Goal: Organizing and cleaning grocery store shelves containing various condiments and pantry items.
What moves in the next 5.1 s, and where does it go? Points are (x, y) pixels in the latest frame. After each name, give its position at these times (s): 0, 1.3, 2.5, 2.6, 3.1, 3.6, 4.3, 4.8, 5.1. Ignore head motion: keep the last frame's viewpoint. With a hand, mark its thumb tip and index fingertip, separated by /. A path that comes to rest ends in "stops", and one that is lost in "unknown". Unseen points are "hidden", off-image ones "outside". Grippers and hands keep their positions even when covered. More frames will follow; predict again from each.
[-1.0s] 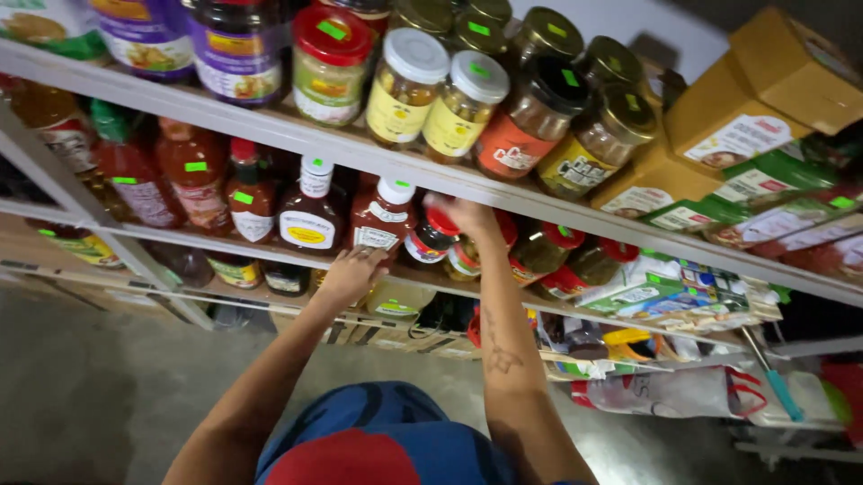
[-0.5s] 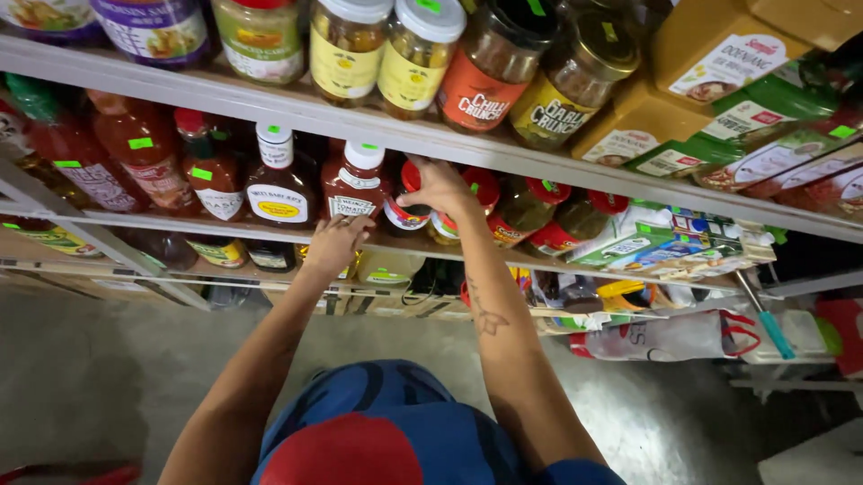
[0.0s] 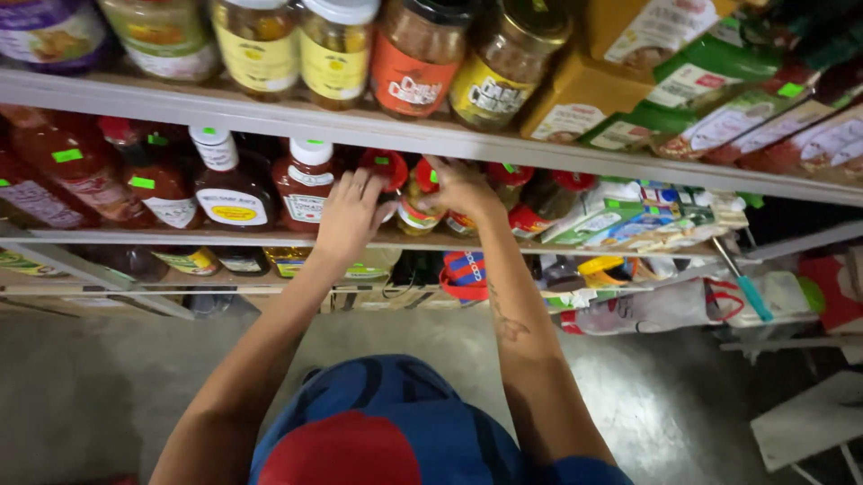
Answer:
small dark jar with red lid: (379, 182) (397, 180) stops
left hand: (394, 206)/(382, 184) (515, 196)/(509, 156) (508, 197)/(513, 185) (527, 212)/(534, 202) (584, 98)/(571, 62) outside unknown
right hand: (424, 209)/(428, 146) (567, 168)/(588, 154) (542, 197)/(547, 185) (562, 204)/(564, 199) (624, 65)/outside outside unknown

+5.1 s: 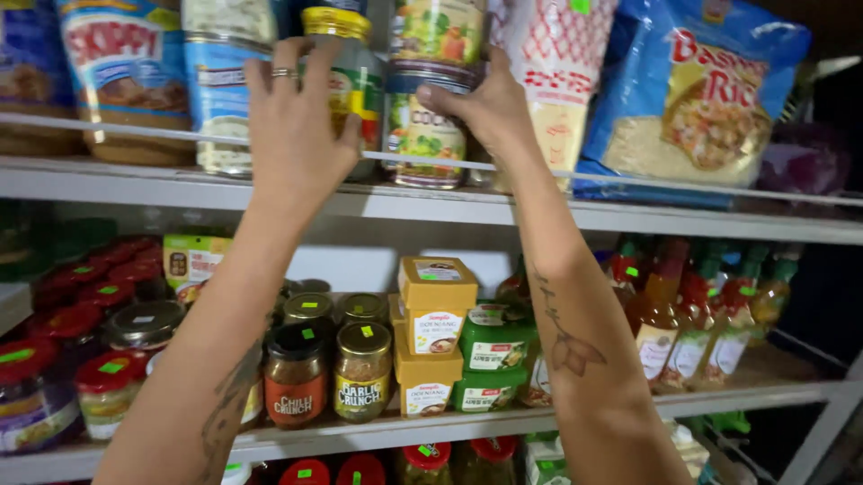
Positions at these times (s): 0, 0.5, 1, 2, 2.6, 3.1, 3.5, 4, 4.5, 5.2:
fruit cocktail can: (427, 132) (427, 136) (419, 130) (409, 97) stops
Kewpie mayonnaise pack: (556, 88) (556, 88) (556, 88) (545, 77) (525, 71) (482, 71) (468, 70) (464, 82) (500, 97) (399, 37)
left hand: (349, 121)/(334, 47) (354, 123)/(345, 49) (348, 119)/(338, 45) (325, 102)/(315, 31) (412, 90)/(389, 6) (441, 103)/(425, 25) (451, 112)/(443, 55) (445, 113)/(419, 88) (468, 164)/(443, 128) (530, 96)/(493, 28)
right hand: (422, 96)/(478, 50) (431, 100)/(475, 52) (431, 90)/(483, 39) outside/(443, 16) (519, 52)/outside (530, 45)/(538, 46) (490, 78)/(478, 60) (473, 64)/(464, 78) (499, 147)/(492, 150) (733, 61)/outside

